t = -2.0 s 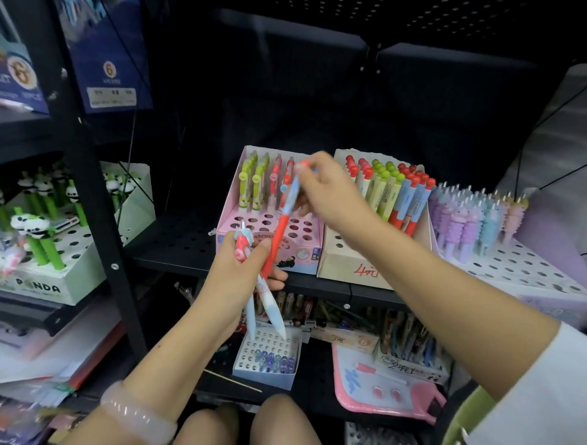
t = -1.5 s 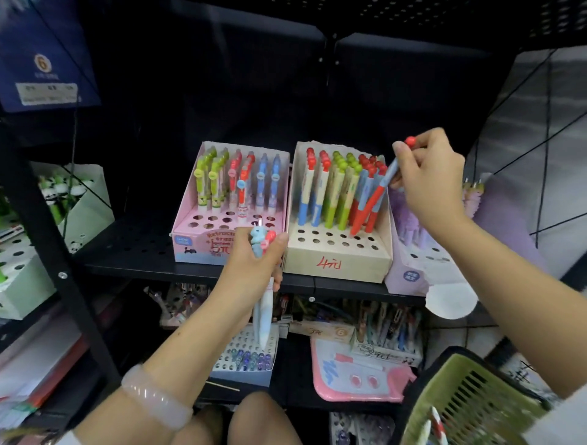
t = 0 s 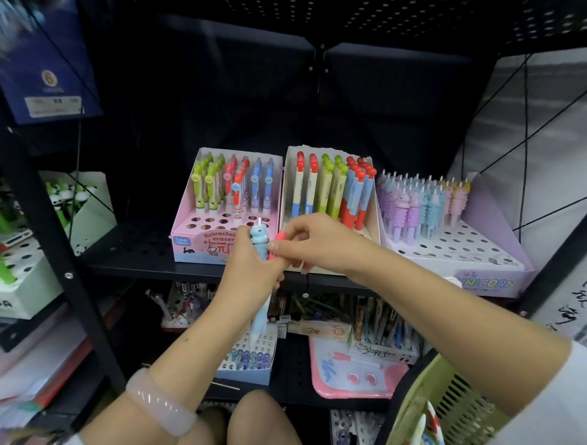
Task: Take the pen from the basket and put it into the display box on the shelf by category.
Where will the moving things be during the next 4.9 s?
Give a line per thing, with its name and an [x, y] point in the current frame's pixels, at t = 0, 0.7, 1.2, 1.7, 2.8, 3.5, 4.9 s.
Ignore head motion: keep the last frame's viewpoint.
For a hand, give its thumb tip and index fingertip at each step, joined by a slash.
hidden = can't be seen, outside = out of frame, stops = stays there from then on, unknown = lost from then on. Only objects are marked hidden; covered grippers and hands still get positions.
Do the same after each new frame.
pink and white eraser pen: [270, 280] [230, 170] [227, 188] stops
light blue unicorn pen: [260, 280] [195, 261] [192, 261] [277, 224] [463, 200] [446, 214] hidden
left hand: [289, 243]/[271, 234] [196, 218]/[206, 220] [187, 227]/[194, 220] [267, 225]/[272, 224] [381, 265]/[390, 247] [407, 280]/[422, 263] outside/[462, 419]
right hand: [264, 243]/[277, 252] [226, 140]/[230, 136] [219, 164]/[225, 150] [284, 188]/[285, 193] [475, 171]/[479, 168] [444, 215]/[453, 200] outside

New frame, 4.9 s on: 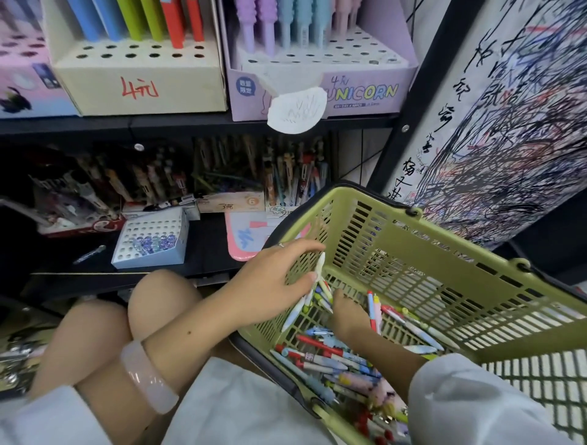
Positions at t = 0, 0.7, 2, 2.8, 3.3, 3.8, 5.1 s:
green and white eraser pen: hidden [306, 255] outside outside outside outside outside
green ball-top pen: hidden [278, 207] outside outside outside outside outside
blue, white and red eraser pen: hidden [259, 234] outside outside outside outside outside
blue, white and red eraser pen: hidden [271, 245] outside outside outside outside outside
left hand: [317, 271]/[330, 242] [285, 197]/[318, 215] [12, 83]/outside outside outside outside outside/[9, 28]
right hand: [330, 313]/[334, 294] [257, 243]/[256, 269] outside outside outside outside outside

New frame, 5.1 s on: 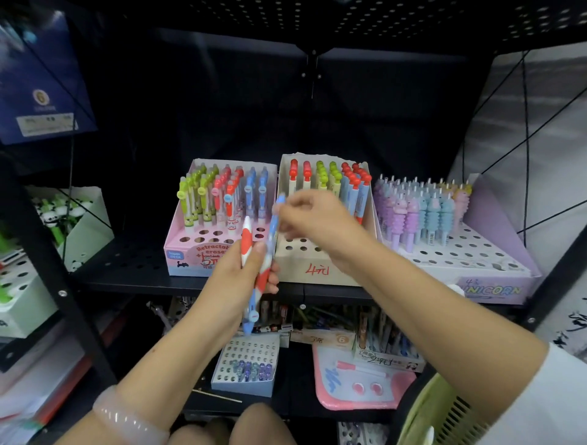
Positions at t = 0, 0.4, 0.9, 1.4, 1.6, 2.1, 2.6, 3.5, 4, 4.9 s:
blue, white and red eraser pen: [270, 246] [242, 197] [230, 200] [230, 200] [230, 200] [230, 200] [230, 200] hidden hidden hidden
blue, white and red eraser pen: [248, 274] [198, 275] [187, 259] [195, 244] [217, 228] [258, 192] [259, 200] hidden hidden hidden
left hand: [262, 238]/[274, 245] [200, 236]/[211, 258] [186, 237]/[203, 239] [190, 240]/[190, 237] [215, 248]/[212, 240] [218, 263]/[216, 231] [222, 268]/[225, 238] outside outside outside
right hand: [272, 205]/[274, 215] [249, 175]/[255, 177] [233, 202]/[234, 212] [242, 223]/[234, 233] [244, 180]/[239, 191] [258, 153]/[268, 151] [251, 191]/[264, 176] outside outside [477, 435]/[485, 438]

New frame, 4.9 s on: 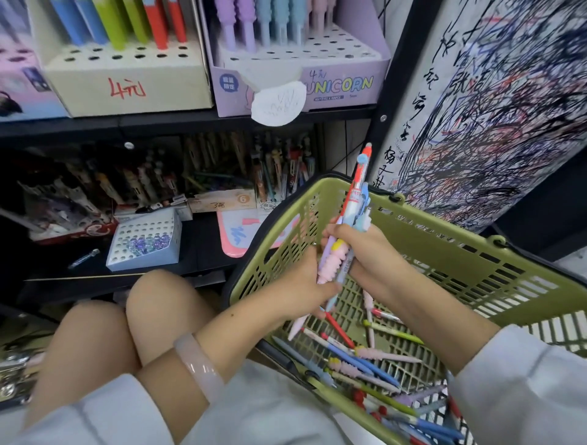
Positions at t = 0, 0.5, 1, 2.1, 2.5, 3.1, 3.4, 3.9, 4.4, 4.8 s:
light blue unicorn pen: [347, 266] [353, 228] [295, 243] [255, 230] [246, 225] [213, 195] [205, 154] outside outside outside
blue, white and red eraser pen: [357, 225] [369, 204] [286, 222] [249, 200] [234, 216] [203, 189] [192, 164] [211, 114] [213, 119] [190, 112]
red and blue ball-top pen: hidden [346, 216] [286, 254] [216, 226] [225, 244] [197, 220] [184, 192] [190, 119] [194, 125] [169, 122]
red and light blue eraser pen: [353, 197] [369, 185] [258, 197] [210, 217] [218, 219] [189, 196] [177, 171] [184, 98] [186, 101] [159, 101]
purple unicorn pen: [327, 254] [289, 195] [258, 240] [194, 219] [209, 242] [184, 227] [171, 197] hidden hidden hidden
pink unicorn pen: [319, 286] [280, 230] [247, 227] [189, 220] [199, 223] [171, 196] [151, 167] [157, 98] [160, 100] [130, 100]
left hand: [344, 278]/[335, 245] [295, 221]/[302, 223] [264, 190]/[281, 203] [218, 193]/[221, 199] [227, 193]/[241, 196] [215, 180]/[206, 178] [193, 141]/[191, 153] [200, 69]/[204, 74] [197, 73]/[209, 85] [168, 66]/[177, 75]
right hand: [326, 228]/[328, 226] [345, 187]/[343, 190] [254, 225]/[253, 228] [218, 184]/[204, 191] [204, 155]/[199, 194] [192, 131]/[201, 145] [203, 90]/[191, 90] outside outside outside

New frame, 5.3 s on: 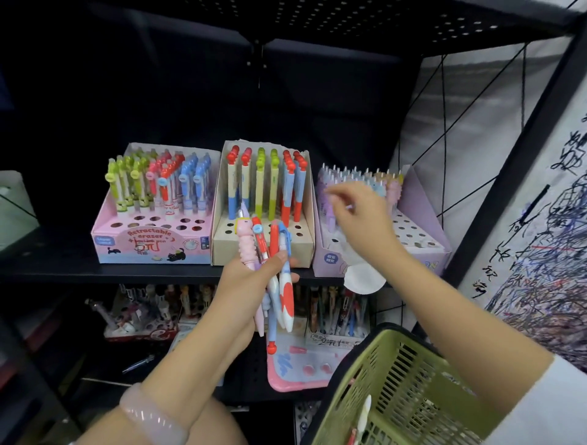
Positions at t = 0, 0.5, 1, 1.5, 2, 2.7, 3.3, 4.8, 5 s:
blue, white and red eraser pen: [285, 278] [249, 266] [190, 183] [183, 189] stops
red and blue ball-top pen: [272, 288] [233, 289] [154, 286] [141, 285] [214, 217] [320, 177] [310, 190] [302, 192] [302, 192]
red and light blue eraser pen: [269, 273] [225, 270] [147, 268] [135, 269] [170, 271] [221, 261] [231, 268] [164, 185] [160, 197]
pink unicorn pen: [251, 273] [207, 275] [125, 269] [109, 273] [147, 274] [202, 262] [211, 266] [99, 274] [104, 276]
left hand: [282, 251]/[286, 253] [233, 245]/[241, 254] [153, 244]/[161, 249] [141, 244]/[149, 249] [178, 250]/[185, 252] [221, 235]/[225, 250] [230, 240]/[237, 249] [112, 234]/[126, 239] [117, 242]/[127, 245]
right hand: [336, 196]/[323, 189] [251, 213]/[236, 214] [184, 151]/[193, 148] [165, 173]/[176, 166] [241, 178]/[239, 182] [313, 172]/[317, 171] [306, 186]/[309, 197] [164, 153]/[167, 146] [151, 180]/[160, 171]

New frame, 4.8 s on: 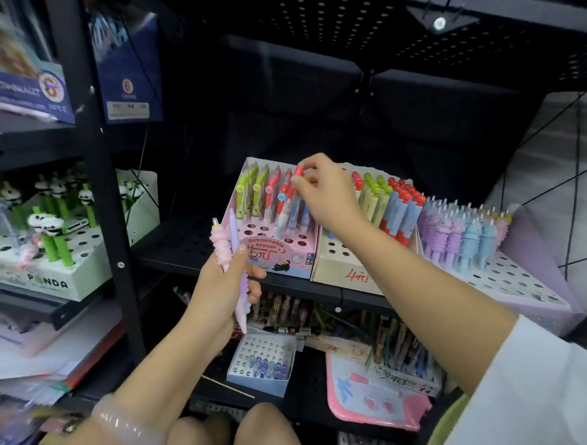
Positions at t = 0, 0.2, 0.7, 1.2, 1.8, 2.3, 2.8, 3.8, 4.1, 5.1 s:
red and light blue eraser pen: [288, 202] [279, 211] [279, 210] [279, 210] [279, 210] [279, 210] [279, 210] [279, 210] [279, 210] hidden
purple unicorn pen: [239, 266] [241, 270] [252, 258] [340, 247] [476, 223] [456, 243] [464, 241] [483, 236] [483, 236] hidden
pink unicorn pen: [229, 275] [231, 277] [236, 272] [272, 284] [375, 312] [388, 304] [416, 297] [517, 230] [509, 235] hidden
left hand: [243, 241]/[253, 247] [244, 248]/[252, 252] [245, 242]/[259, 250] [288, 258]/[298, 266] [396, 286]/[397, 295] [390, 284]/[412, 276] [407, 274]/[424, 274] [479, 243]/[488, 216] [478, 249]/[488, 221] outside
right hand: [293, 173]/[295, 167] [275, 195]/[281, 187] [266, 262]/[265, 257] [362, 224]/[354, 230] [491, 201]/[489, 200] [458, 226]/[466, 225] [447, 243]/[435, 235] [532, 205]/[530, 209] [525, 220]/[525, 216] outside

